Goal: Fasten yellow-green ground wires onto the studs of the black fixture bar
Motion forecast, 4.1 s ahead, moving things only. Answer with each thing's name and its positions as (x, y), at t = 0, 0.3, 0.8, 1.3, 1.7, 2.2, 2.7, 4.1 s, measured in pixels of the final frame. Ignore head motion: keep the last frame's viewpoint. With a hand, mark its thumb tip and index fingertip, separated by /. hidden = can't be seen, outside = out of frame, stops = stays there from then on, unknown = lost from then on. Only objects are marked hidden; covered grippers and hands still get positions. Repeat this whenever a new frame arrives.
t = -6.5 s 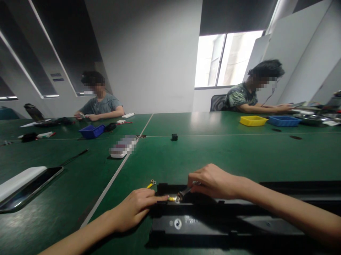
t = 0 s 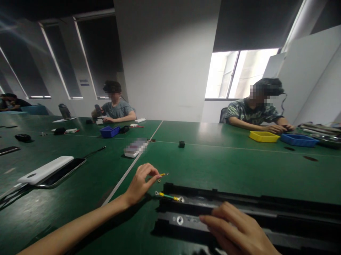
yellow-green ground wire: (161, 175) (171, 185) (170, 197) (172, 195) (173, 185) (173, 190) (174, 190) (172, 196)
left hand: (160, 176)/(157, 179) (168, 183)/(165, 188) (169, 196)/(168, 198) (169, 197)/(171, 197) (160, 191)/(163, 188) (163, 194)/(166, 192) (164, 196)/(167, 193) (159, 197)/(164, 195)

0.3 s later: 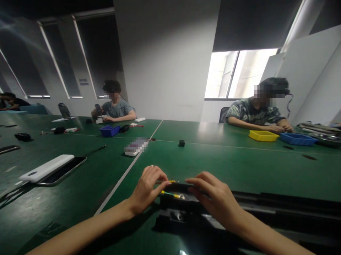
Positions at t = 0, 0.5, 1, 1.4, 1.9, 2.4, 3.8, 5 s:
yellow-green ground wire: (172, 182) (171, 194) (173, 191) (173, 182) (174, 187) (174, 187) (173, 193) (173, 200)
left hand: (169, 181)/(166, 185) (170, 192)/(169, 195) (169, 194)/(171, 193) (161, 188)/(164, 185) (163, 191)/(167, 189) (164, 193)/(168, 190) (160, 194)/(165, 191) (160, 201)/(165, 198)
right hand: (193, 187)/(186, 182) (184, 193)/(182, 191) (189, 190)/(186, 192) (191, 183)/(190, 186) (186, 183)/(189, 190) (185, 182)/(189, 190) (186, 194)/(187, 200) (189, 203)/(189, 208)

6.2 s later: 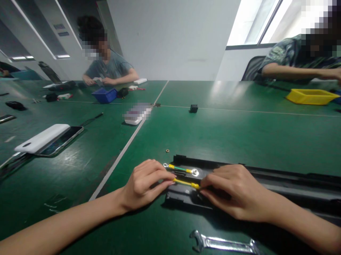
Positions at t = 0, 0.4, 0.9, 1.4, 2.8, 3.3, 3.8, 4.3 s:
left hand: (171, 180)/(176, 178) (170, 181)/(175, 179) (169, 181)/(172, 180) (169, 181)/(171, 181) stops
right hand: (206, 191)/(205, 193) (208, 190)/(201, 192) (209, 194)/(200, 196) (213, 195)/(200, 195) stops

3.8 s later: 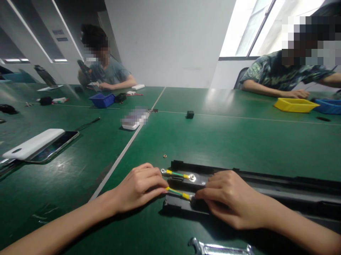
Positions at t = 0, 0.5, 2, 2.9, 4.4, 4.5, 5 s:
left hand: (166, 189)/(168, 189) (166, 189)/(167, 189) (163, 189)/(168, 190) (162, 191)/(170, 189) (158, 195)/(175, 197) (158, 195)/(175, 196) (153, 170)/(164, 173)
right hand: (208, 201)/(196, 202) (208, 201)/(197, 202) (208, 202)/(204, 209) stops

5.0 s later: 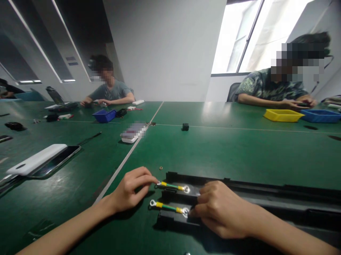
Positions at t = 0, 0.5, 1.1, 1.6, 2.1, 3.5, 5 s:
left hand: (148, 182)/(159, 185) (151, 172)/(159, 171) (155, 167)/(161, 164) (158, 168)/(162, 165) (158, 169)/(163, 165) (158, 169)/(161, 168) (156, 171)/(158, 173)

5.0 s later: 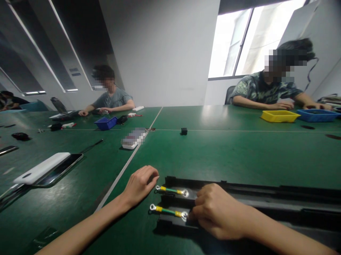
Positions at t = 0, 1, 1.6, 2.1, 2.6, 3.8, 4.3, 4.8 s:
small brass nut: hidden hidden hidden hidden (162, 184) (168, 196) (174, 203) (179, 208)
left hand: (156, 177)/(158, 178) (156, 177)/(161, 177) (157, 179)/(162, 175) (157, 180)/(162, 178) (161, 183)/(158, 183) (165, 195)/(161, 194) (172, 202)/(171, 200) (177, 209)/(180, 206)

